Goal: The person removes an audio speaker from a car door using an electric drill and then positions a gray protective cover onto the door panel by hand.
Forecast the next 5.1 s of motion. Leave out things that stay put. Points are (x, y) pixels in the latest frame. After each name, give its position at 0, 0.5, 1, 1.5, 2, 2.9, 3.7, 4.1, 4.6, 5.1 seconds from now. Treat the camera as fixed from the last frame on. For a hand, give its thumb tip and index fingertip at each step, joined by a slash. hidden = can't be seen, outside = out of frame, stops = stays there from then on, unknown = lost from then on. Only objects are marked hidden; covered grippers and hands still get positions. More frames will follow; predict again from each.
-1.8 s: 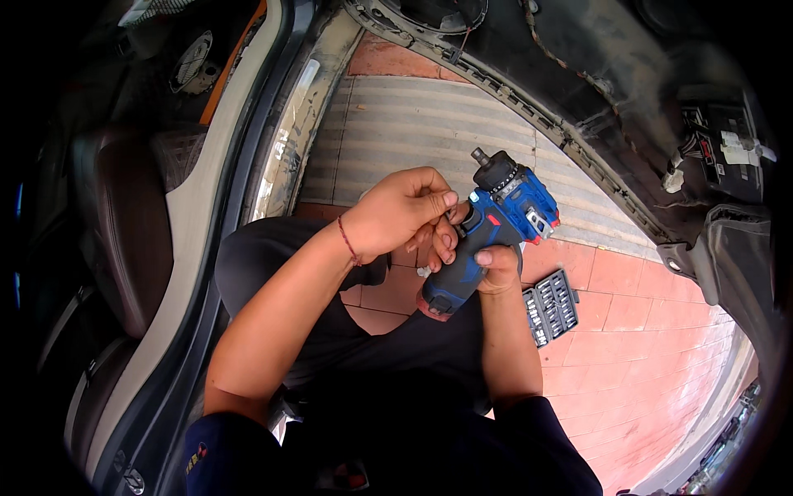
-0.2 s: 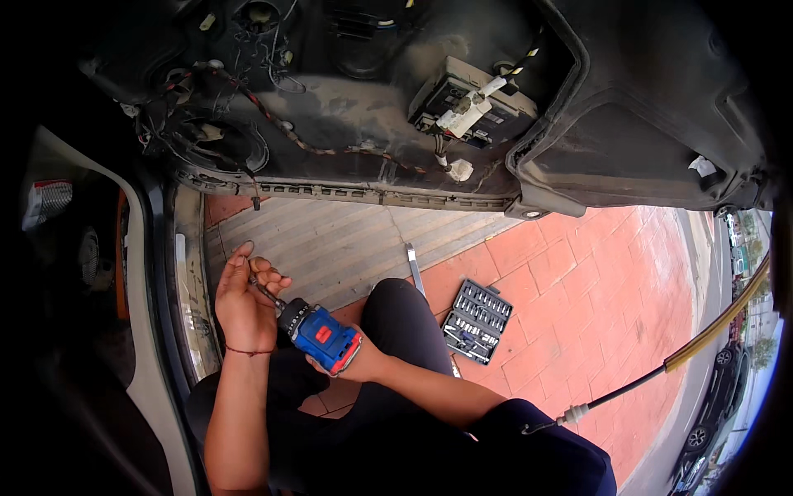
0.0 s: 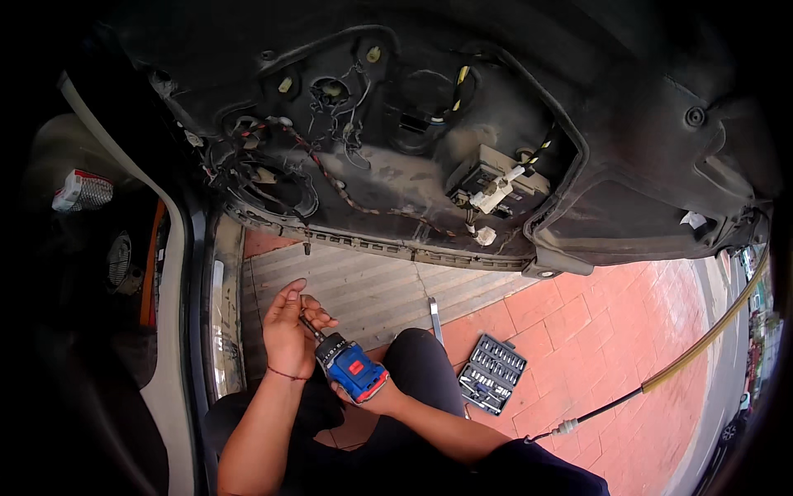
blue cordless drill: (352, 368) (373, 360) (358, 363) (351, 365) (360, 364) stops
gray protective door cover: (582, 87) (582, 87) (582, 87) (582, 87) (544, 86) (551, 83) (654, 105) (622, 105) (616, 243) (412, 150)
yellow-sleeved door cable: (688, 356) (688, 356) (688, 356) (688, 356) (688, 356) (688, 356) (719, 299) (721, 352) (716, 317) (719, 113)
left hand: (293, 291)/(304, 283) (308, 292)/(320, 284) (331, 289)/(298, 257) (276, 287)/(247, 255) (132, 53)/(118, 46) (144, 109)/(152, 79) unknown
right hand: (332, 389)/(333, 372) (346, 380)/(342, 370) (365, 352)/(363, 334) (348, 367)/(348, 353) (623, 290)/(632, 274) (691, 287)/(695, 256) (743, 222)/(748, 205) (744, 253)/(757, 260) (722, 280)/(736, 269) (695, 360)/(709, 363)

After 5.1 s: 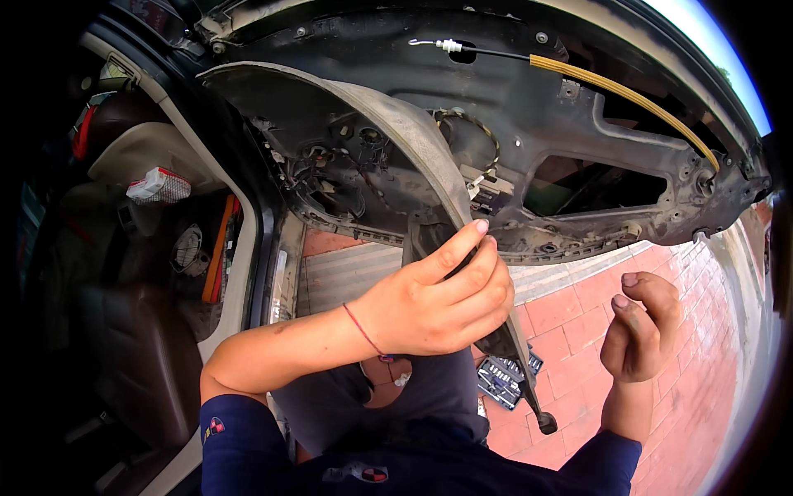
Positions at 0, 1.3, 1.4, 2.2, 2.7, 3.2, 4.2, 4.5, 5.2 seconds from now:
gray protective door cover: (421, 167) (464, 129) (470, 124) (412, 167) (390, 175) (399, 190) (373, 191) (382, 202) (384, 200)
left hand: (485, 294)/(500, 284) (268, 124)/(262, 106) (270, 130)/(265, 112) (290, 199)/(297, 180) (266, 180)/(259, 164) (378, 122)/(359, 109) (381, 120)/(370, 120) (384, 118)/(374, 119) (376, 130)/(378, 127)
right hand: (623, 299)/(624, 292) (552, 232)/(532, 186) (552, 231)/(534, 186) (509, 258)/(490, 236) (485, 260)/(473, 244) (469, 268)/(459, 253) (418, 196)/(414, 163) (399, 121)/(403, 106) (400, 131)/(400, 107)

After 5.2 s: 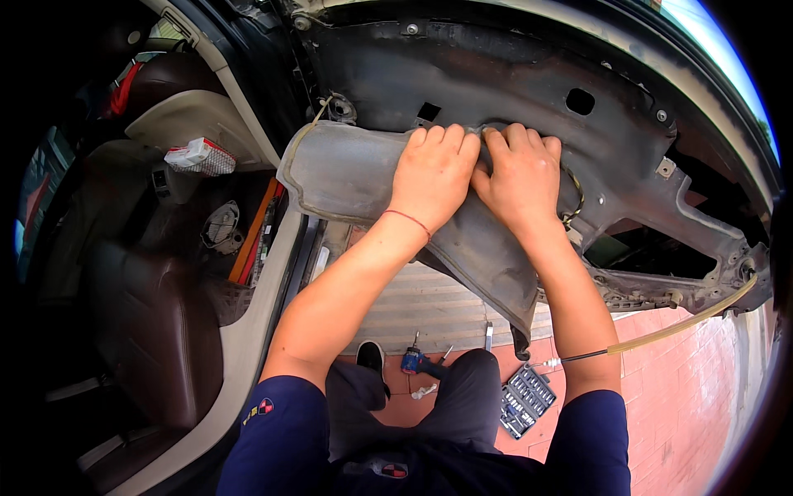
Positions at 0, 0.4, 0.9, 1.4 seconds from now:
gray protective door cover: (446, 223) (433, 211) (425, 206) (425, 213)

